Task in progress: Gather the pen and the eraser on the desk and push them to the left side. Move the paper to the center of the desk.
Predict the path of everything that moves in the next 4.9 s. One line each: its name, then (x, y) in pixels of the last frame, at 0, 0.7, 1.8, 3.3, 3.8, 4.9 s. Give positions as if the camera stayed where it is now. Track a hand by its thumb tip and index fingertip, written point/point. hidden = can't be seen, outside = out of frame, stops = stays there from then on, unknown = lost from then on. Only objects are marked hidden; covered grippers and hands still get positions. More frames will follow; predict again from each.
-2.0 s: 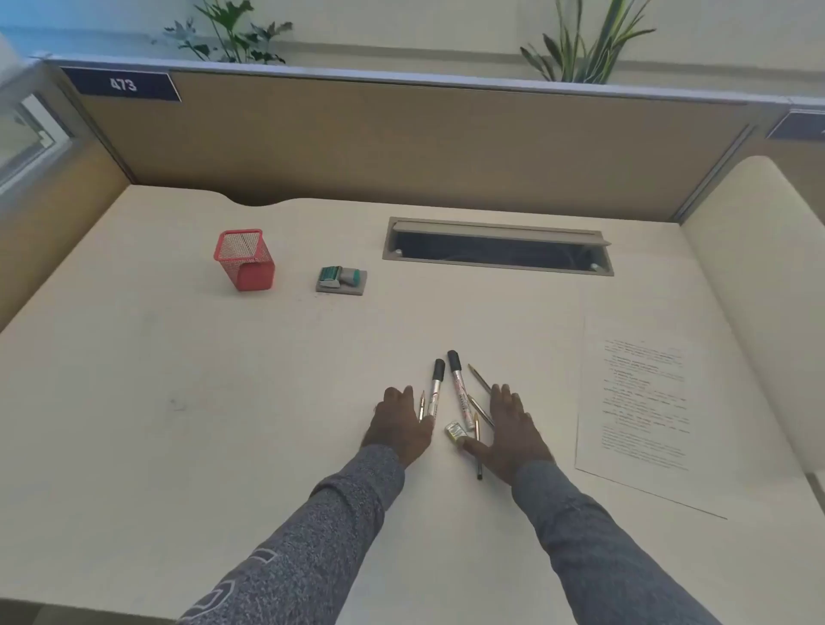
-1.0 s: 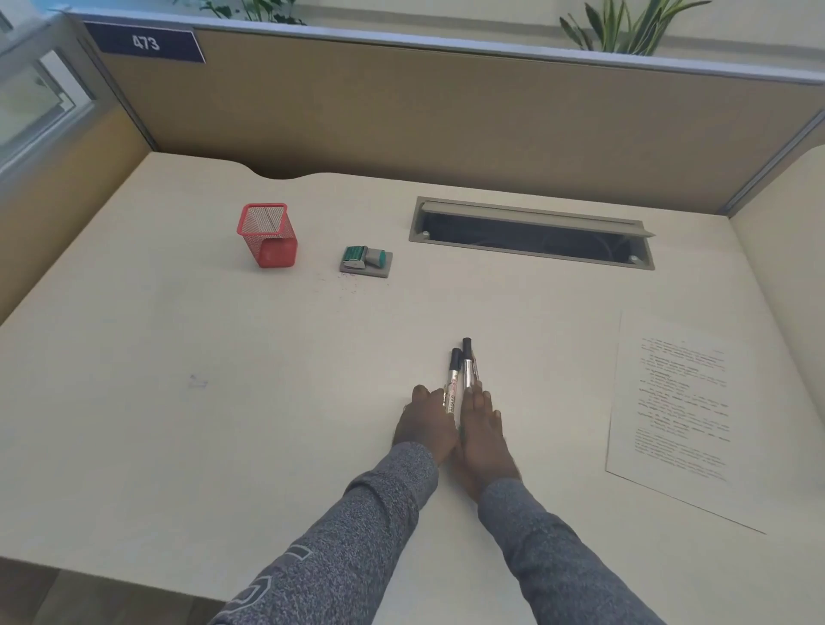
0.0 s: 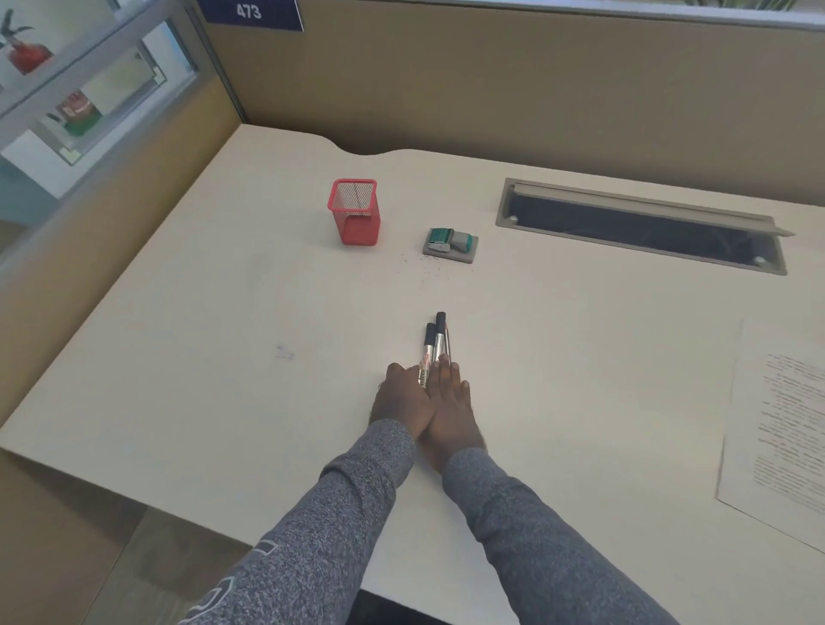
bunch of markers and pens: (434, 348) (342, 341) (319, 347) stops
gray pen: (449, 344) (356, 336) (337, 336) stops
printed sheet of paper: (782, 432) (782, 432) (782, 432) (771, 430) (642, 398) (549, 388)
left hand: (427, 376)/(426, 380) (330, 371)/(335, 372) (392, 372)/(381, 336) (718, 502)/(714, 456) (595, 480)/(584, 448) (488, 458)/(486, 432)
right hand: (423, 400)/(440, 359) (329, 392)/(344, 352) (402, 396)/(415, 359) (807, 522)/outside (681, 484)/(713, 454) (566, 476)/(595, 437)

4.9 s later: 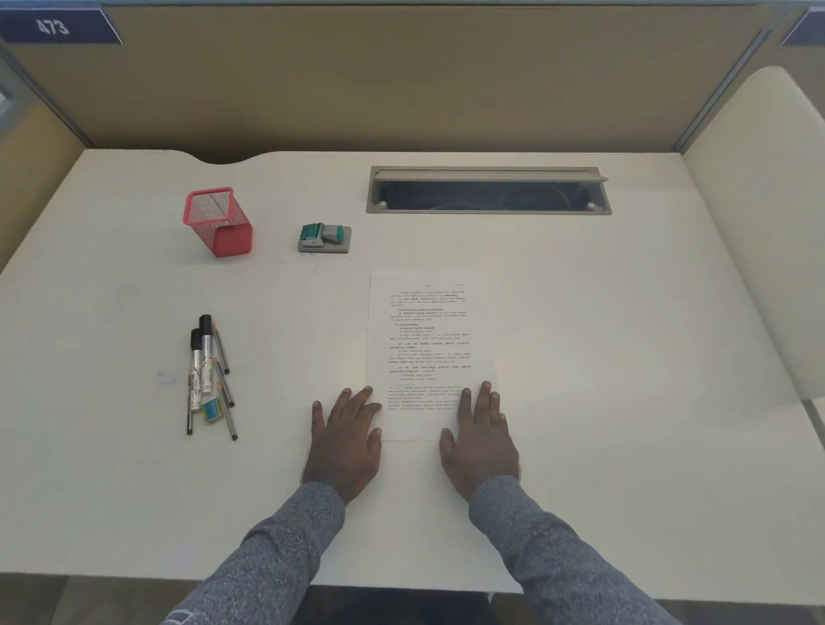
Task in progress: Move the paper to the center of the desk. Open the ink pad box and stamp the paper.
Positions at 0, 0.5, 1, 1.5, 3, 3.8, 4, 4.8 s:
printed sheet of paper: (429, 352) (433, 355) (418, 365) stops
teal and gray stamp: (321, 233) (321, 233) (321, 233) (321, 233) (354, 245) (346, 245) (345, 244) (333, 248)
left hand: (376, 428)/(378, 406) (375, 438)/(380, 412) (381, 421)/(382, 386) (384, 430)/(383, 397) (319, 247)/(327, 216) (323, 217)/(329, 216) (318, 206)/(324, 208) (302, 203)/(313, 189)
right hand: (450, 425)/(471, 385) (452, 432)/(475, 392) (393, 328)/(402, 291) (335, 252)/(340, 220) (370, 253)/(366, 250) (366, 254)/(361, 245) (366, 249)/(361, 241) (353, 251)/(348, 242)

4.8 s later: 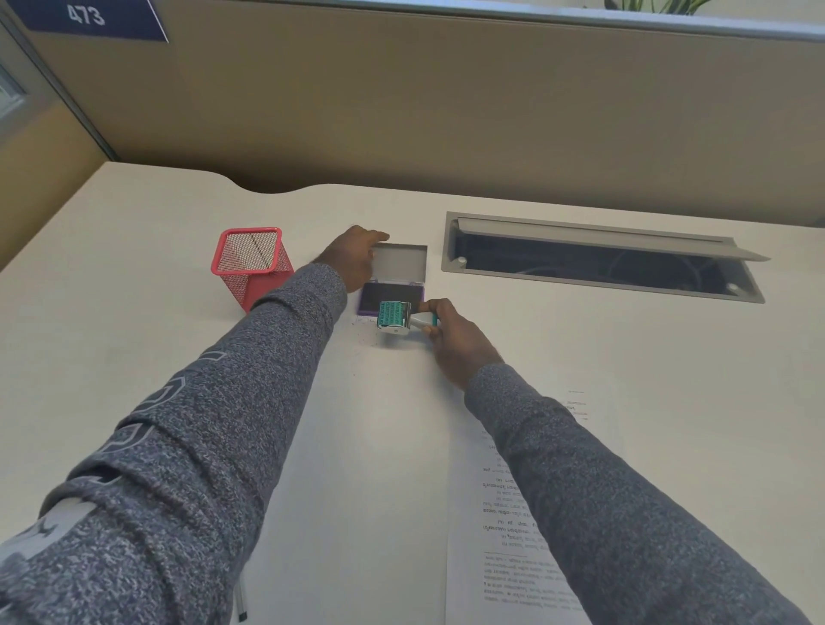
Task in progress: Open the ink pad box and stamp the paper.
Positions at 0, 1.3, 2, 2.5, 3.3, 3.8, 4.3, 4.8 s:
teal and gray stamp: (402, 317) (394, 286) (384, 288) (408, 264) outside outside outside outside
left hand: (366, 254)/(380, 236) (365, 311)/(358, 294) (365, 312)/(359, 295) (366, 312)/(357, 288) outside/(467, 573) outside/(455, 556) stops
right hand: (431, 325)/(423, 312) (422, 291)/(392, 256) (404, 298)/(379, 259) (434, 255)/(420, 231) outside outside outside/(624, 608) outside/(624, 611)

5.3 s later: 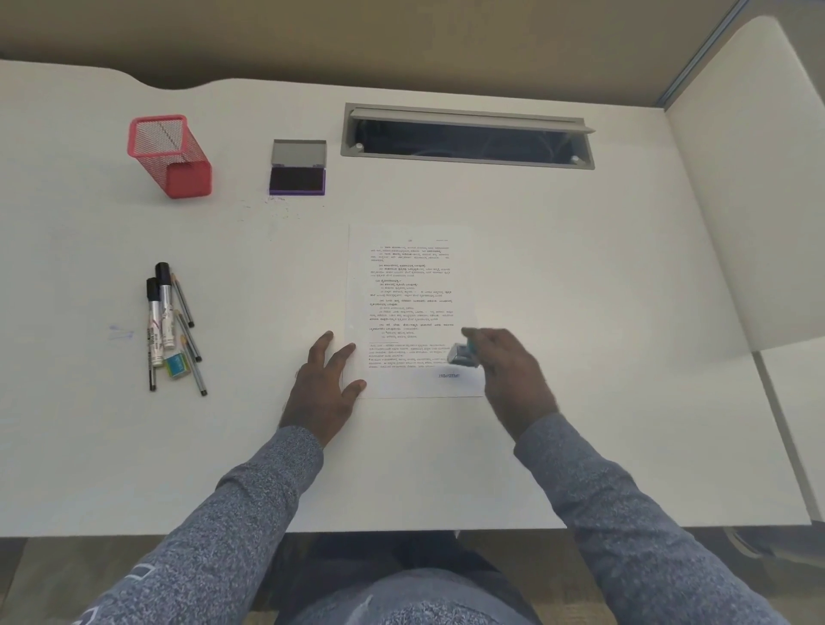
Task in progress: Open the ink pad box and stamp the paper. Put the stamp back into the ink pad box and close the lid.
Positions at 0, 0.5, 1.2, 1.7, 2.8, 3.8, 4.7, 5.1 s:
teal and gray stamp: (464, 353) (473, 287) (378, 209) (311, 162) (310, 162) (317, 159) (298, 167) (297, 170)
left hand: (359, 380)/(349, 345) (360, 380)/(349, 344) (359, 377)/(348, 340) (362, 385)/(354, 350) (268, 152)/(276, 137) (264, 139)/(272, 139) (269, 184)/(281, 186) (266, 193)/(278, 188)
right hand: (492, 360)/(468, 328) (490, 281)/(480, 257) (390, 201)/(390, 184) (317, 161)/(326, 151) (330, 168)/(331, 167) (336, 168)/(334, 166) (314, 161)/(322, 163) (314, 162)/(327, 164)

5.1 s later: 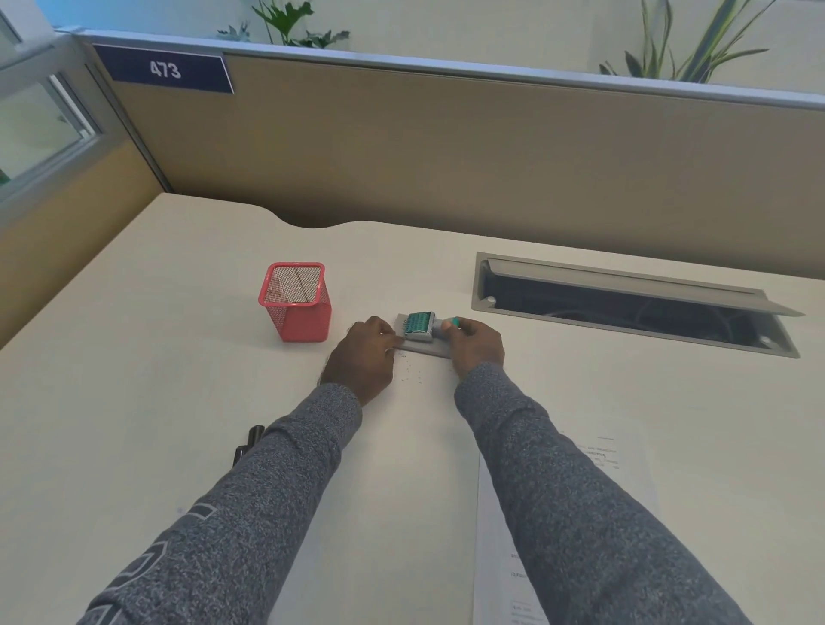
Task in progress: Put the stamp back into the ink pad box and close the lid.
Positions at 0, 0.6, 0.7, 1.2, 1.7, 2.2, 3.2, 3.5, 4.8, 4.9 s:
left hand: (388, 349)/(400, 343) (389, 371)/(395, 354) (394, 390)/(401, 371) (455, 590)/(448, 526) outside/(478, 616) outside outside outside (206, 598)/(189, 533) (189, 592)/(173, 528)
right hand: (449, 320)/(458, 320) (489, 346)/(496, 341) (513, 368)/(518, 360) (648, 591)/(654, 542) outside outside outside outside outside/(303, 585) outside/(277, 591)

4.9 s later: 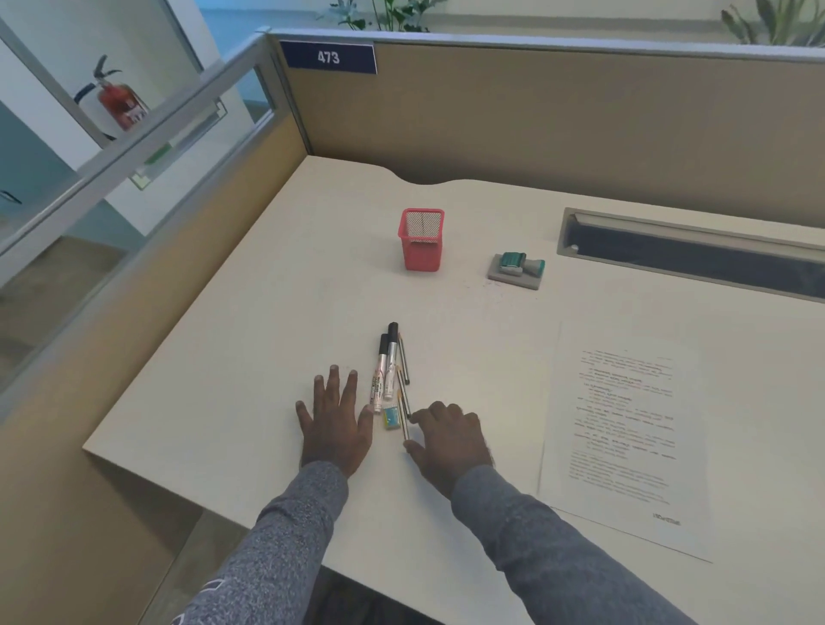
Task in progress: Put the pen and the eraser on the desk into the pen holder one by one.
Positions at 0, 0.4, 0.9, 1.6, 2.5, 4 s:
gray pen: (404, 423) (402, 412) (407, 380) (434, 320) (427, 214) hidden
left hand: (365, 405)/(351, 371) (358, 398)/(352, 373) (373, 377)/(377, 368) (404, 330)/(412, 326) (366, 337)/(352, 313) (366, 342)/(355, 319)
right hand: (409, 437)/(415, 415) (408, 432)/(408, 416) (416, 405)/(411, 395) (458, 315)/(453, 312) (440, 204)/(435, 205) (417, 363)/(419, 363)

